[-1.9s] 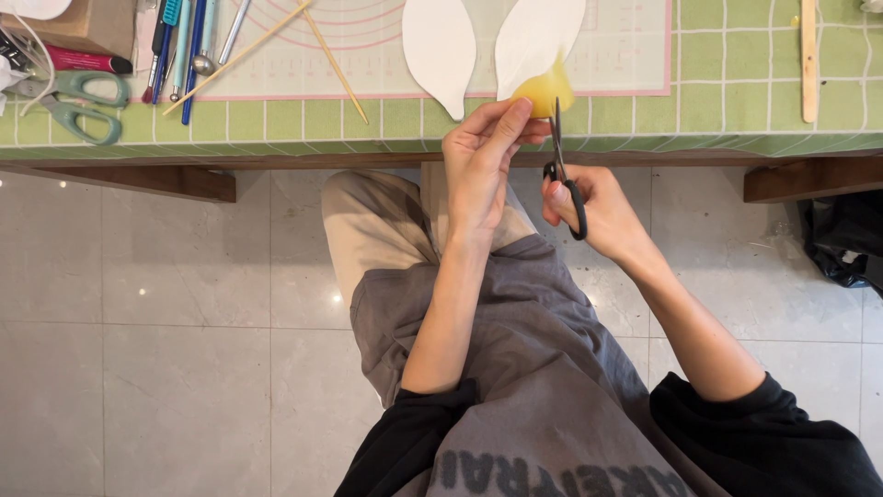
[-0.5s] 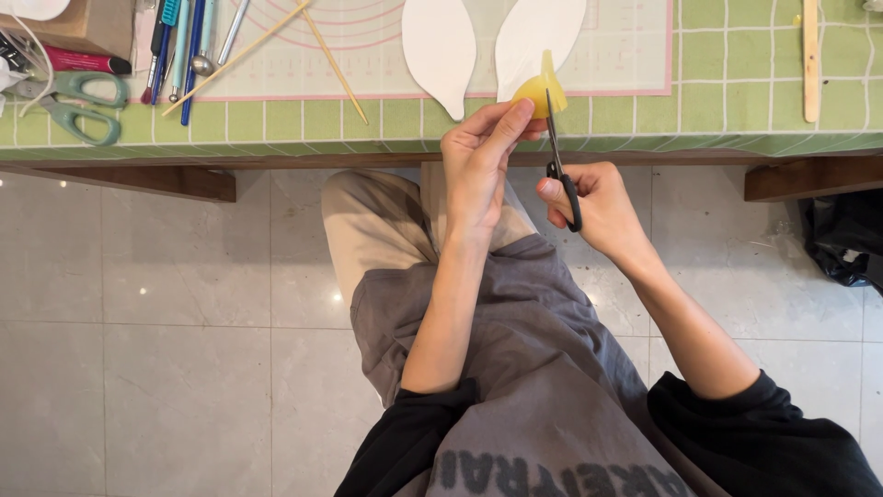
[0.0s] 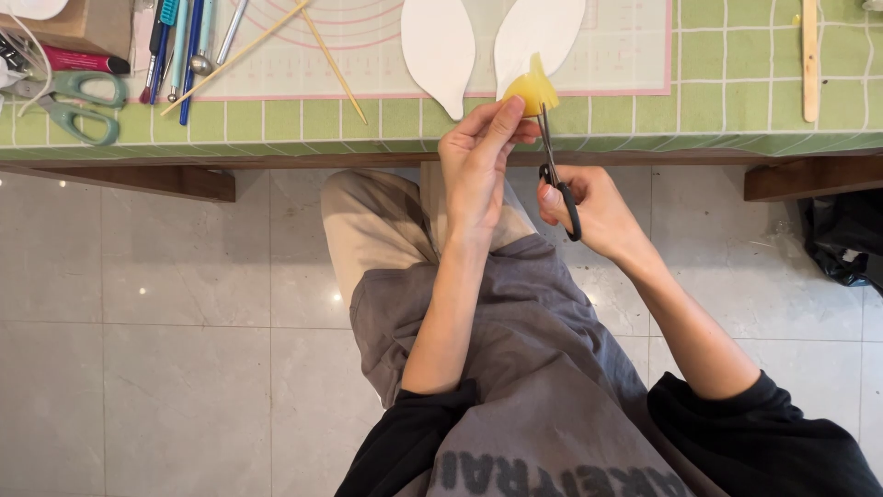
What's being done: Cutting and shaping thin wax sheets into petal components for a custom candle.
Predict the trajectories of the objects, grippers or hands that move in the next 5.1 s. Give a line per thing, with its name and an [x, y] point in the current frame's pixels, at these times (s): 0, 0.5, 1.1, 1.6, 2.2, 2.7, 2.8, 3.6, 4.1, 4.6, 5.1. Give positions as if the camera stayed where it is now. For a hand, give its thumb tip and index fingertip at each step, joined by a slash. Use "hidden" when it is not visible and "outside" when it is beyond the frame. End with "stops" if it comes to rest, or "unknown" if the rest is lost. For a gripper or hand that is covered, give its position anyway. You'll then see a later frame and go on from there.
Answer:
yellow wax sheet: [534, 88] [540, 91] [539, 91] [534, 87] [541, 93] [546, 88] [546, 87] [542, 87] [545, 90] stops

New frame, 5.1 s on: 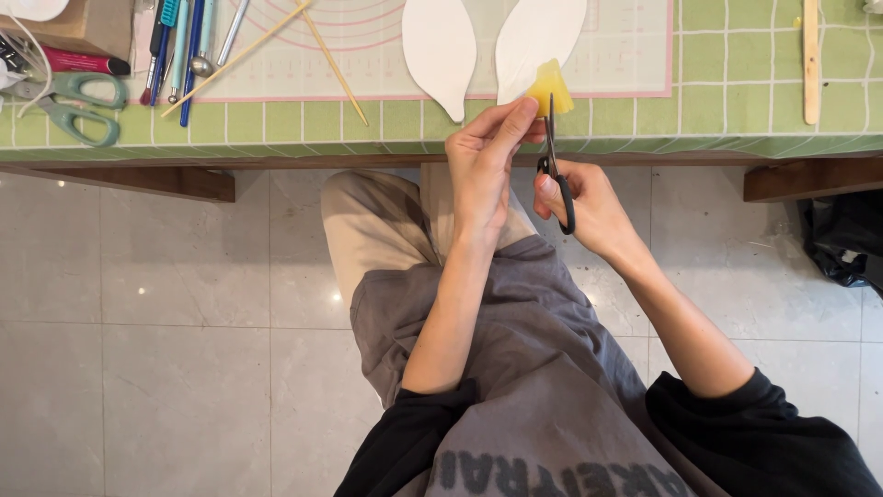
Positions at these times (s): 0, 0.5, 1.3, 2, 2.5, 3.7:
right hand: [535, 177]/[548, 202] [536, 179]/[550, 209] [529, 180]/[556, 215] [532, 182]/[548, 204] [533, 177]/[557, 210] [531, 174]/[528, 202]

